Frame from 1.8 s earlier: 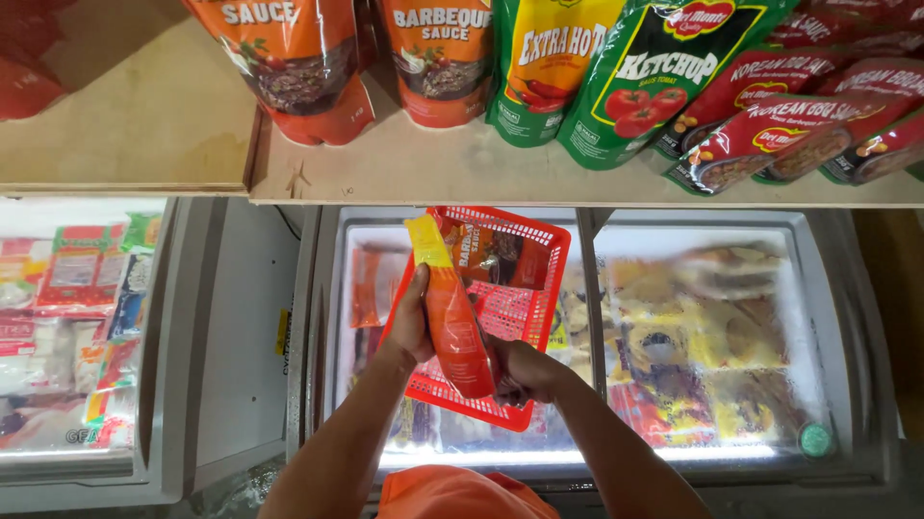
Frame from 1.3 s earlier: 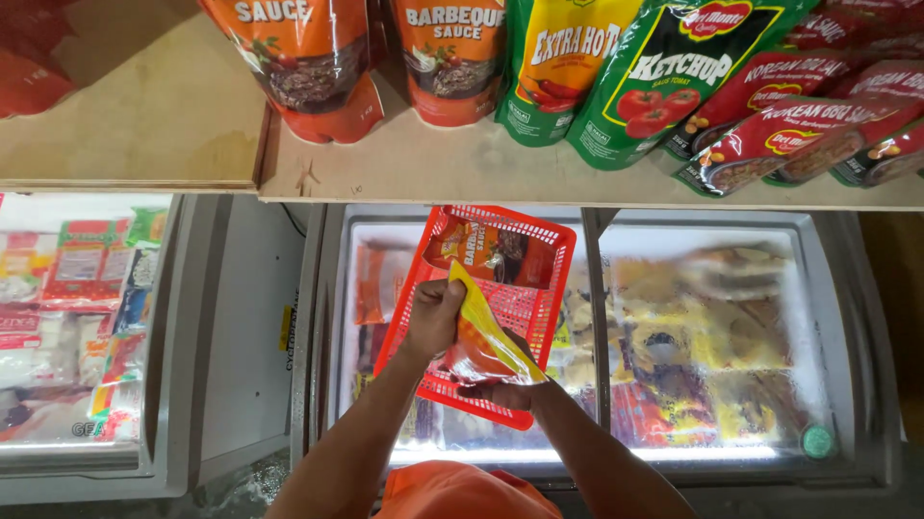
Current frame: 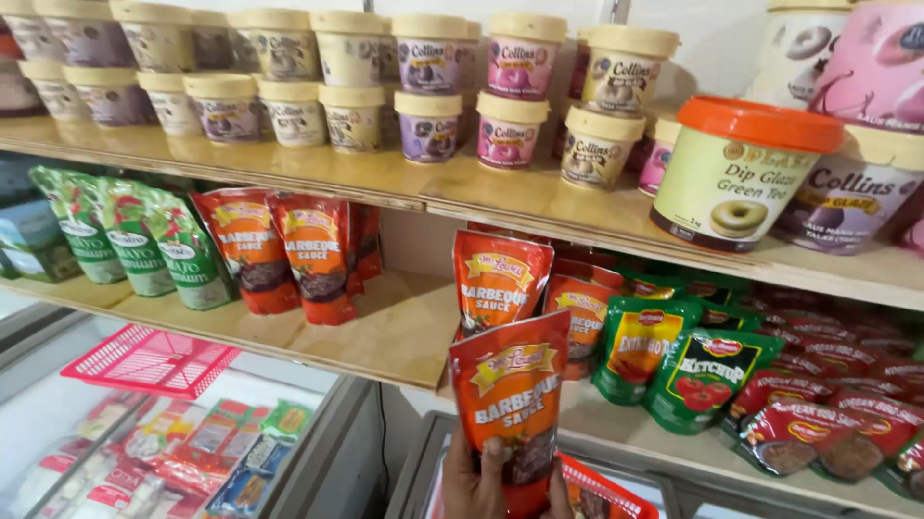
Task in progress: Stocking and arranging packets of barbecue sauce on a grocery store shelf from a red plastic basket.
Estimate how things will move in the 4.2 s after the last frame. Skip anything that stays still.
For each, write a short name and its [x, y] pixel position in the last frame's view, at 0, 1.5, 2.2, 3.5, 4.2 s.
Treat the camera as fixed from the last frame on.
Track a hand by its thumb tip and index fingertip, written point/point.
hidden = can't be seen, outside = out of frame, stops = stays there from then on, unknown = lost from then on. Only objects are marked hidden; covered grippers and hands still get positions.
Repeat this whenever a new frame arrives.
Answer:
orange barbecue sauce pouch: [511, 411] [389, 283] [398, 257] [388, 250] [361, 243]
left hand: [499, 437]/[488, 408] [370, 276]/[368, 271] [370, 352]/[365, 329] [368, 354]/[364, 330] [390, 414]/[388, 393]
right hand: [549, 452]/[533, 428] [378, 353]/[405, 341] [380, 308]/[416, 297] [385, 295]/[405, 276] [391, 389]/[391, 377]

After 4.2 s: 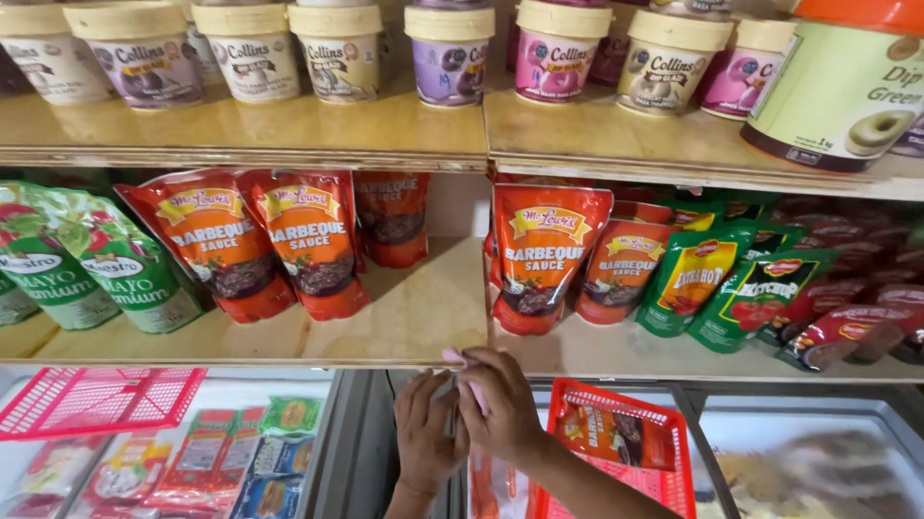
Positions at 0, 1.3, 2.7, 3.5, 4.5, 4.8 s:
orange barbecue sauce pouch: [614, 435] [618, 428] [644, 512] outside [656, 513] [640, 472]
left hand: [461, 408]/[455, 386] outside/[600, 501] [603, 505]/[599, 503] [606, 512]/[601, 505] [643, 495]/[667, 504] [592, 476]/[636, 476]
right hand: [463, 383]/[465, 371] [644, 466]/[645, 444] outside/[649, 514] [653, 508]/outside [676, 451]/[669, 430] [675, 511]/[656, 488]

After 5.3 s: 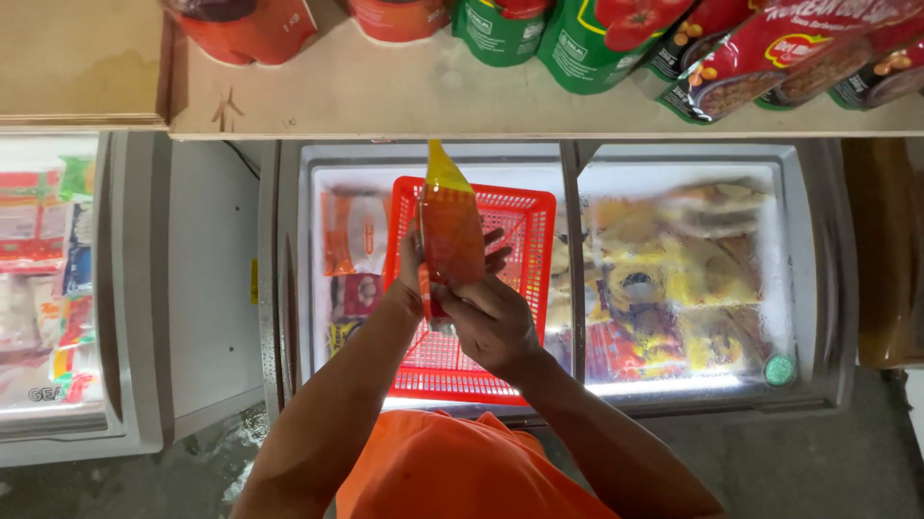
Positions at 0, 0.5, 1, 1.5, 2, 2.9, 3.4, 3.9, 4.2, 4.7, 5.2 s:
orange barbecue sauce pouch: [450, 235] [448, 245] [430, 245] [429, 268] [403, 282] outside outside outside outside outside outside
left hand: [409, 215]/[481, 215] [400, 162]/[441, 171] [378, 181]/[412, 169] [387, 189]/[421, 184] [363, 203]/[420, 190] outside unknown
right hand: [455, 308]/[442, 295] [500, 278]/[498, 275] [503, 302]/[504, 266] [481, 334]/[481, 320] [431, 354]/[440, 330] [151, 148]/[174, 127] [53, 7]/outside outside outside outside outside

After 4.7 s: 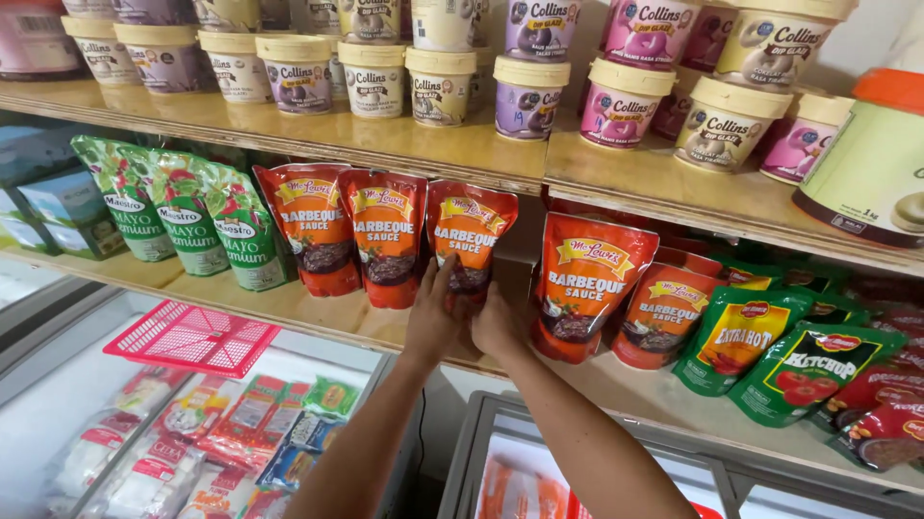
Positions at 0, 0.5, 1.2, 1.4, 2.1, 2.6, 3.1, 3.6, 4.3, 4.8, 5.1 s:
orange barbecue sauce pouch: [465, 242] [457, 241] [451, 257] stops
orange barbecue sauce pouch: [588, 285] [588, 285] [588, 285] [588, 285] [585, 289] [641, 344] outside outside outside outside outside
small pink cloth: hidden hidden [508, 342] [551, 346] [588, 350] [628, 404] outside outside outside outside [608, 484]
left hand: [463, 299]/[450, 255] [457, 299]/[444, 261] [490, 334]/[492, 315] [516, 340]/[517, 318] [565, 343]/[548, 304] [599, 399]/[578, 350] outside/[657, 484] outside outside outside [597, 502]/[607, 474]
right hand: [472, 309]/[486, 291] [465, 303]/[480, 282] [500, 343]/[505, 325] [540, 346]/[546, 333] [580, 346]/[589, 323] [617, 399]/[634, 372] outside outside outside outside [618, 518]/[622, 489]

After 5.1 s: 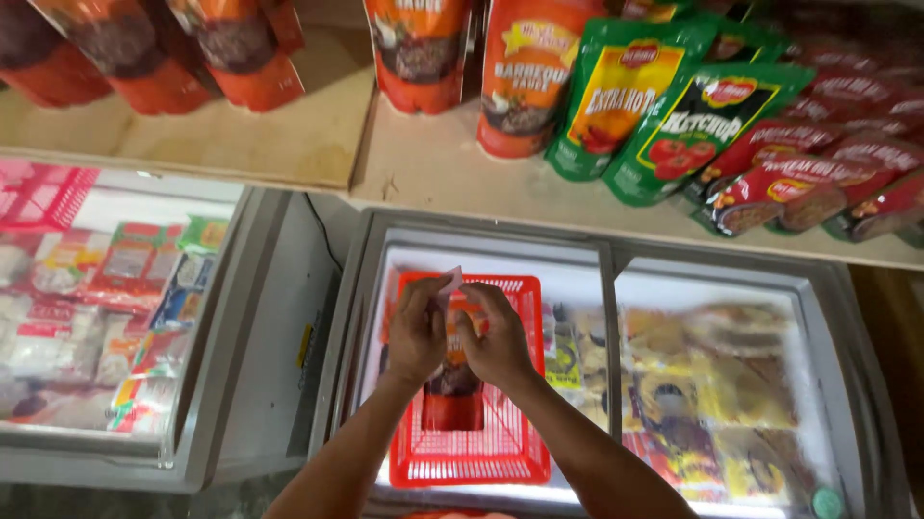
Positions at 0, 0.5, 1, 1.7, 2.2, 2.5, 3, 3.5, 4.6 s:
pair of barbecue sauce pouches: [420, 50] [420, 50] [419, 15] [410, 19] [396, 32] [375, 117] [498, 303] [541, 350] [541, 370]
red plastic basket: [468, 378] [468, 378] [468, 378] [468, 378] [468, 378] [468, 378] [468, 378] [468, 378] [499, 414]
small pink cloth: [449, 285] [384, 79] [373, 77] [352, 57] [358, 110] [336, 199] [411, 367] [499, 396] [460, 419]
left hand: [436, 305]/[445, 277] [393, 73]/[335, 24] outside outside outside [301, 53]/[309, 73] [432, 263]/[431, 264] [507, 300]/[518, 297] [476, 354]/[447, 367]
right hand: [459, 315]/[465, 288] [405, 143]/[454, 78] [393, 97]/[465, 52] [397, 115]/[459, 57] [388, 128]/[448, 57] [339, 211]/[423, 99] [433, 369]/[460, 293] [516, 407]/[577, 343] [529, 384]/[563, 349]

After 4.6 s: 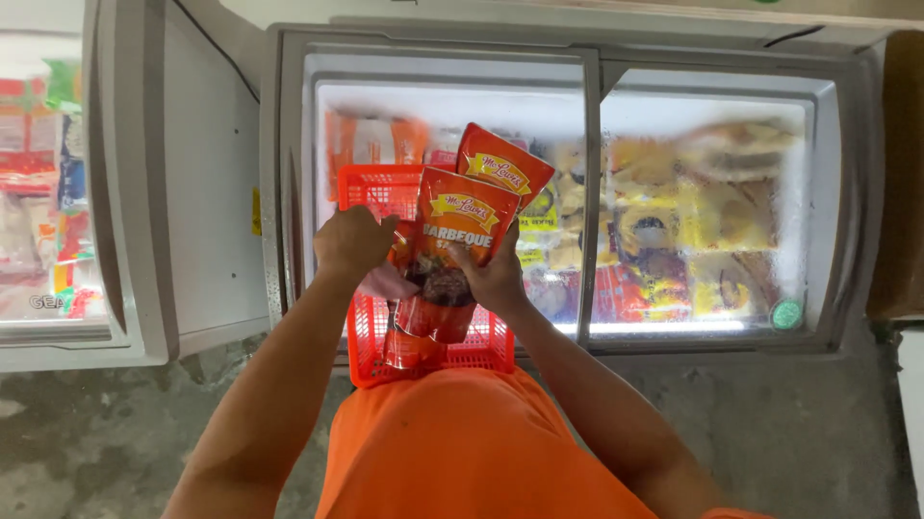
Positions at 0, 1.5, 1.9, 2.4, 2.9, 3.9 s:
pair of barbecue sauce pouches: [469, 231] [596, 148] [636, 130] [586, 136] [532, 112] hidden
red plastic basket: [426, 277] [519, 190] [520, 190] [512, 191] [503, 179] [513, 184]
small pink cloth: [387, 281] [456, 217] [450, 218] [441, 220] [433, 199] [495, 122]
left hand: [401, 212]/[373, 226] [454, 172]/[442, 186] [455, 170]/[441, 186] [444, 168]/[428, 182] [437, 149]/[421, 162] [505, 107]/[502, 97]
right hand: [456, 246]/[500, 206] [552, 143]/[578, 108] [506, 188]/[523, 139] [526, 206]/[523, 158] [483, 189]/[498, 142] [488, 142]/[511, 87]

